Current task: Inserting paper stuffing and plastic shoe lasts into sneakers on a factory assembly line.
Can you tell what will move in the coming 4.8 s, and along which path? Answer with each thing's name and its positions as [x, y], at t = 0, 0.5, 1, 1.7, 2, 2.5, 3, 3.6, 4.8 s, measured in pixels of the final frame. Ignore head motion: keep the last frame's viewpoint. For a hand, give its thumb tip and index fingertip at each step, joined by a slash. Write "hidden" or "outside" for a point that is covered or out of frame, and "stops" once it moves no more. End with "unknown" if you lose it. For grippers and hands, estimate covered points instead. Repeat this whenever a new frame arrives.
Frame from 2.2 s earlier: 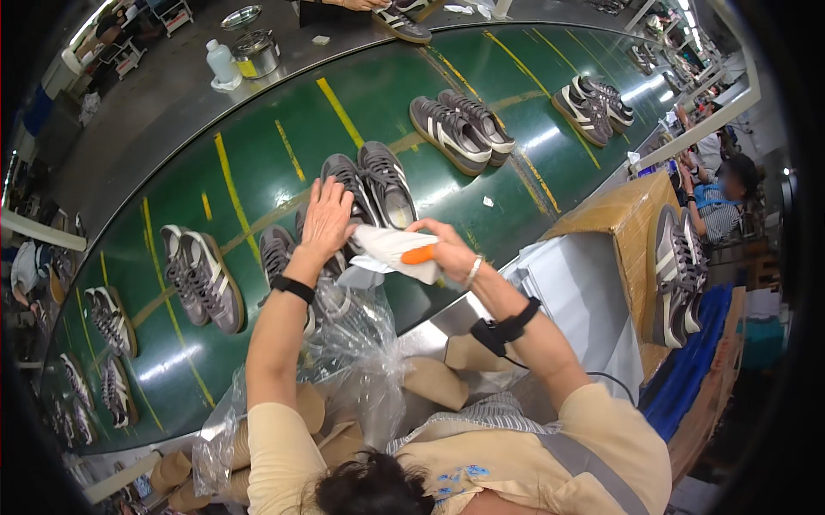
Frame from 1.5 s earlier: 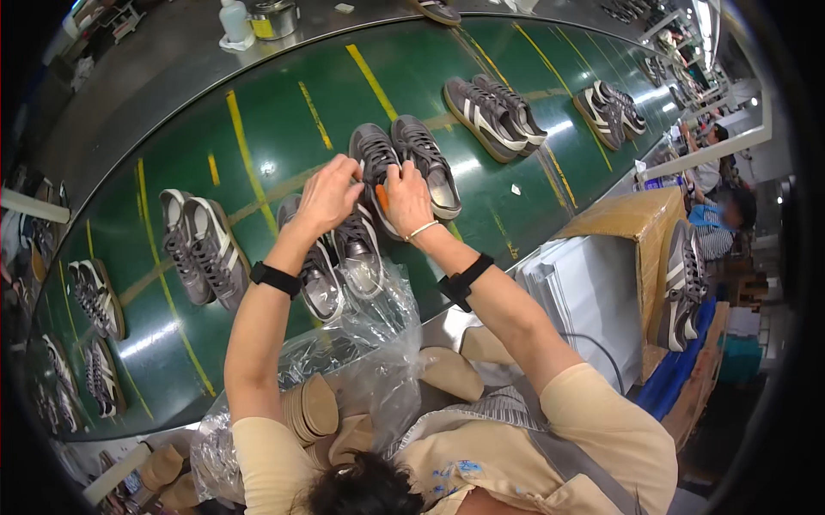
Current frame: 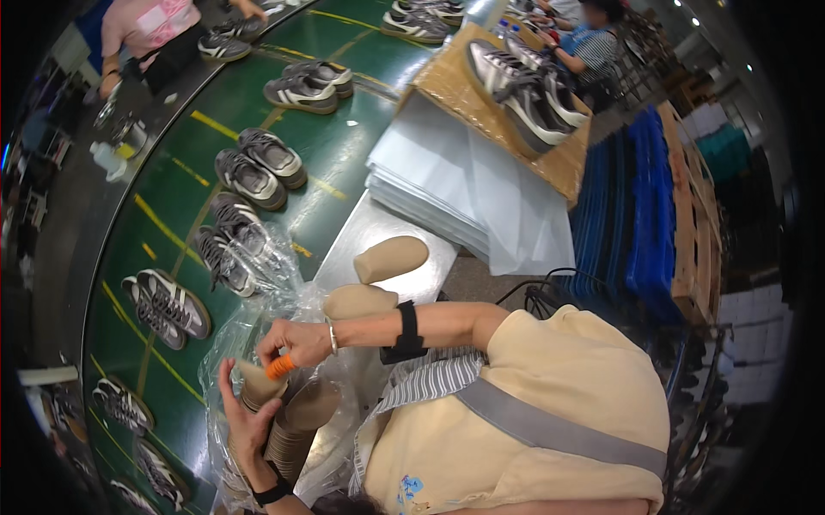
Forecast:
brown cardboard shoe insert: [260, 384] [410, 345] [377, 320] [312, 264] [298, 263] [280, 261] [284, 249] [247, 262] hidden
white tissue sheet: [470, 180] [484, 204] [335, 234] [292, 238] [282, 271] [278, 262] [282, 251] [244, 264] hidden
clear plastic bag: [264, 328] [264, 328] [264, 328] [264, 328] [264, 328] [264, 328] [245, 400] [233, 406] [233, 406]
left hand: [272, 393]/[241, 368] [403, 350]/[402, 331] [342, 244]/[330, 232] [282, 252]/[293, 225] [284, 251]/[286, 234] [263, 276]/[251, 268] [315, 392]/[317, 387] [235, 252]/[222, 237] [303, 468]/[270, 454]
right hand: [275, 372]/[276, 366] [472, 186]/[478, 179] [345, 290]/[333, 270] [292, 244]/[305, 184] [301, 273]/[290, 251] [308, 283]/[293, 237] [305, 256]/[292, 228] [254, 256]/[248, 233] [303, 444]/[291, 431]

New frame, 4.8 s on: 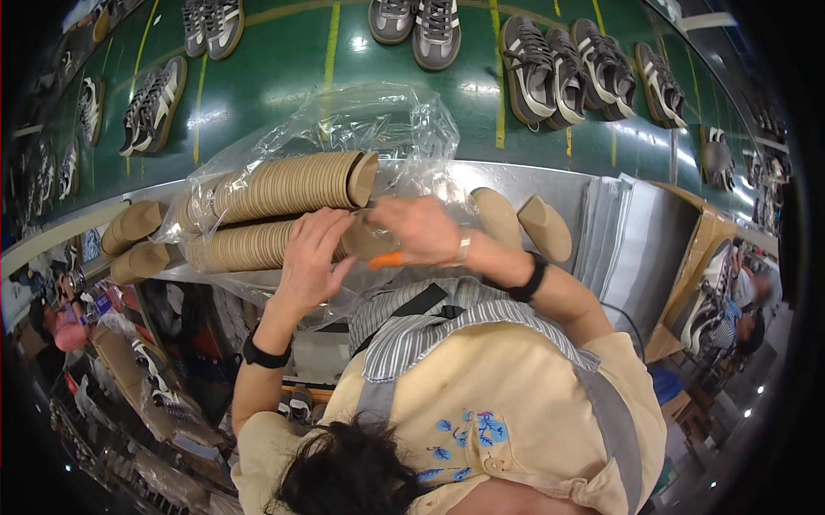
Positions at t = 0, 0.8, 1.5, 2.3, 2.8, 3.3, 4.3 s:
brown cardboard shoe insert: [367, 237] [605, 221] [616, 208] [629, 189] [613, 137] [599, 124] hidden
white tissue sheet: [648, 251] [631, 258] [609, 213] [645, 173] [620, 135] [601, 122] hidden
pair of grey sneakers: [415, 23] [415, 23] [415, 23] [415, 23] [415, 23] [415, 23] [449, 4]
left hand: [351, 260]/[353, 220] [604, 244]/[605, 219] [591, 229]/[619, 207] [606, 161]/[630, 133] [617, 147]/[616, 119] [581, 88]/[599, 64] outside
right hand: [381, 243]/[390, 222] [629, 251]/[642, 244] [631, 185]/[676, 150] [646, 209]/[704, 197] [588, 166]/[634, 139] [610, 149]/[612, 129] [589, 96]/[605, 84]

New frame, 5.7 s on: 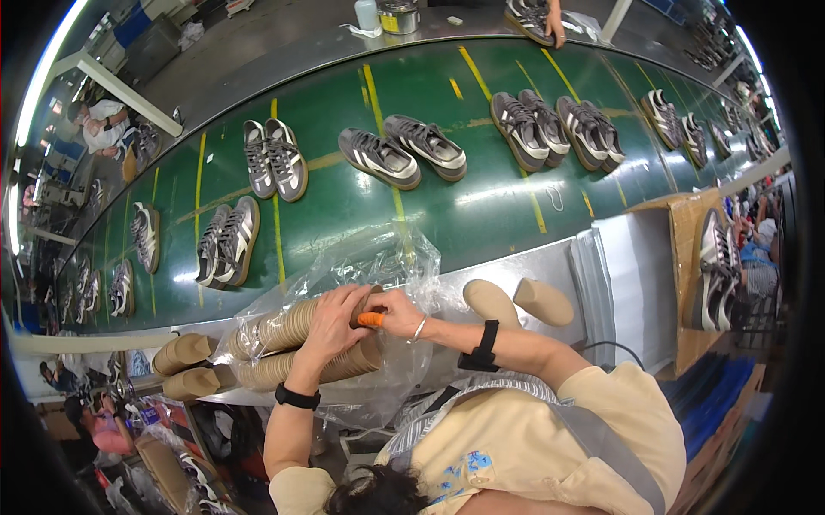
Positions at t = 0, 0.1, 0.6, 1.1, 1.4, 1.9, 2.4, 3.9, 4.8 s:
brown cardboard shoe insert: [365, 306] [363, 307] [348, 302] [408, 344] [467, 389] hidden hidden [398, 153] hidden
white tissue sheet: [634, 283] [634, 283] [634, 283] [634, 283] [618, 276] [541, 261] [518, 186] [396, 152] hidden
left hand: [364, 331]/[367, 288] [366, 331]/[367, 289] [352, 330]/[354, 288] [399, 343]/[405, 317] [458, 390]/[471, 372] [545, 288]/[553, 252] [474, 214]/[487, 192] [386, 147]/[380, 139] [267, 300]/[264, 287]
right hand: [360, 318]/[364, 315] [362, 319]/[366, 315] [355, 325]/[354, 316] [463, 336]/[468, 327] [629, 276]/[633, 264] [529, 238]/[551, 188] [529, 241]/[615, 199] [394, 164]/[393, 145] [372, 278]/[370, 269]

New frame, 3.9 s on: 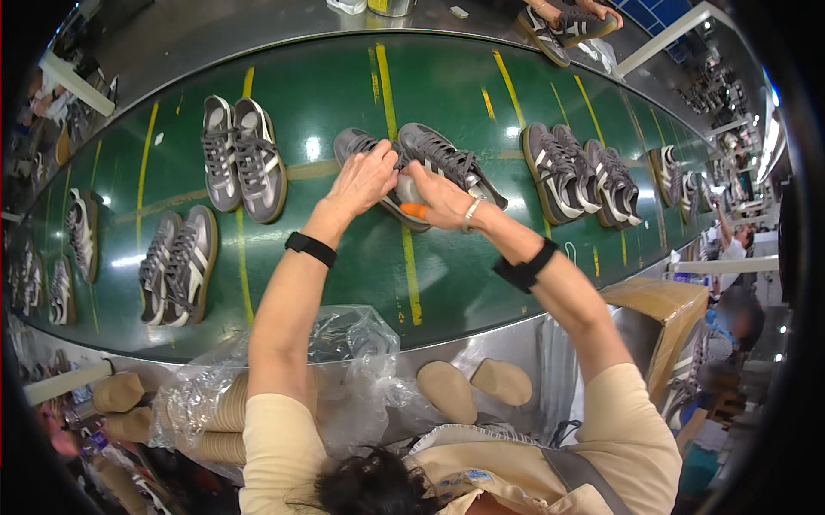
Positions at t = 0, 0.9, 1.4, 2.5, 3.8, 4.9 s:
brown cardboard shoe insert: hidden hidden [299, 438] [602, 321] [526, 220] [496, 194]
white tissue sheet: hidden [609, 345] [609, 345] [567, 326] [487, 178] [482, 201]
left hand: [394, 175]/[388, 164] [246, 401]/[239, 387] [299, 457]/[280, 432] [577, 378]/[582, 351] [512, 215]/[507, 183] [491, 172]/[492, 156]
right hand: [401, 202]/[405, 177] [373, 370]/[372, 360] [319, 448]/[320, 440] [580, 374]/[619, 342] [531, 269]/[562, 212] [494, 194]/[502, 172]

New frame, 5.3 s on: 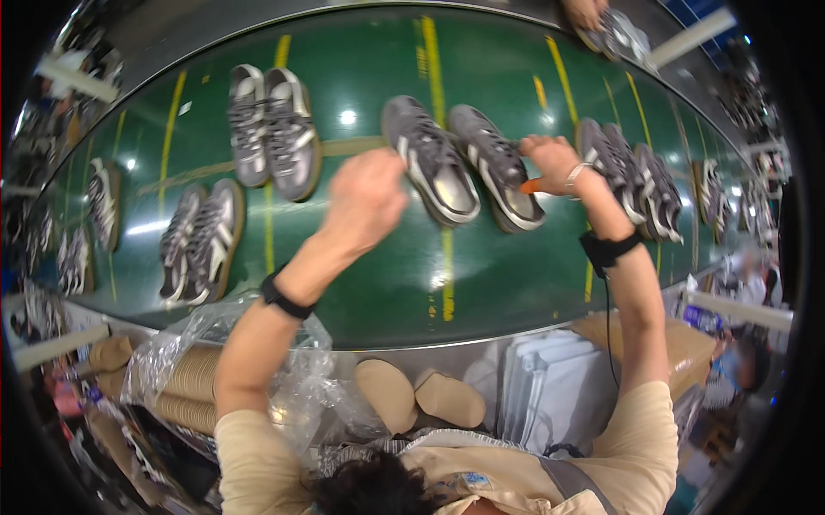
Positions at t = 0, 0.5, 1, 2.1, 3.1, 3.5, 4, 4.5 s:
brown cardboard shoe insert: hidden hidden hidden [237, 395] hidden hidden outside [235, 394]
white tissue sheet: [565, 393] [565, 393] [565, 393] [565, 393] [491, 360] [512, 341] [456, 364] [307, 293]
pair of grey sneakers: [273, 131] [284, 131] [322, 187] [256, 207] stops
pair of grey sneakers: [201, 241] [210, 239] [209, 236] [176, 211] stops
left hand: [385, 190]/[389, 168] [214, 288]/[193, 250] [200, 254]/[194, 242] [227, 407]/[214, 378] [474, 466]/[488, 432] [460, 507]/[492, 471] [336, 461]/[354, 452] [257, 418]/[250, 375]
right hand: [516, 178]/[522, 147] [272, 86]/[261, 81] [353, 166]/[356, 151] [259, 401]/[260, 401] [471, 462]/[511, 461] outside outside [237, 413]/[243, 404]

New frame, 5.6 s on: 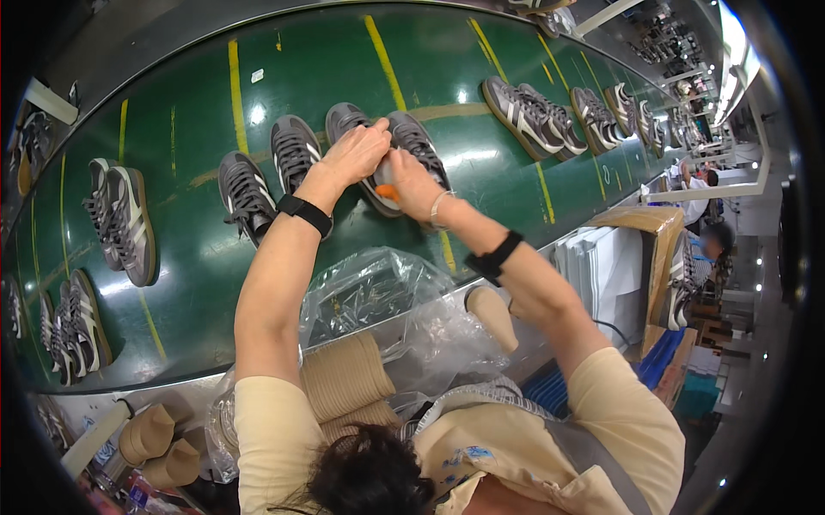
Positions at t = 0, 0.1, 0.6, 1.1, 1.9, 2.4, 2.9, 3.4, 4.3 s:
brown cardboard shoe insert: hidden hidden hidden [376, 415] [508, 399] [604, 256] [619, 273] [640, 298] [531, 211]
white tissue sheet: [612, 268] [612, 268] [612, 268] [612, 268] [586, 273] [552, 274] [553, 287] [556, 220] [482, 207]
left hand: [377, 150]/[376, 142] [377, 148]/[376, 141] [375, 168]/[372, 157] [376, 432]/[370, 406] [506, 416]/[501, 397] [601, 273]/[598, 261] [627, 277]/[626, 248] [603, 258]/[603, 236] [470, 186]/[473, 133]
right hand: [380, 185]/[388, 156] [384, 188]/[390, 159] [392, 159]/[397, 129] [391, 421]/[385, 411] [605, 303]/[608, 299] [602, 270]/[606, 259] [623, 287]/[655, 253] [665, 316]/[697, 279] [536, 222]/[545, 195]

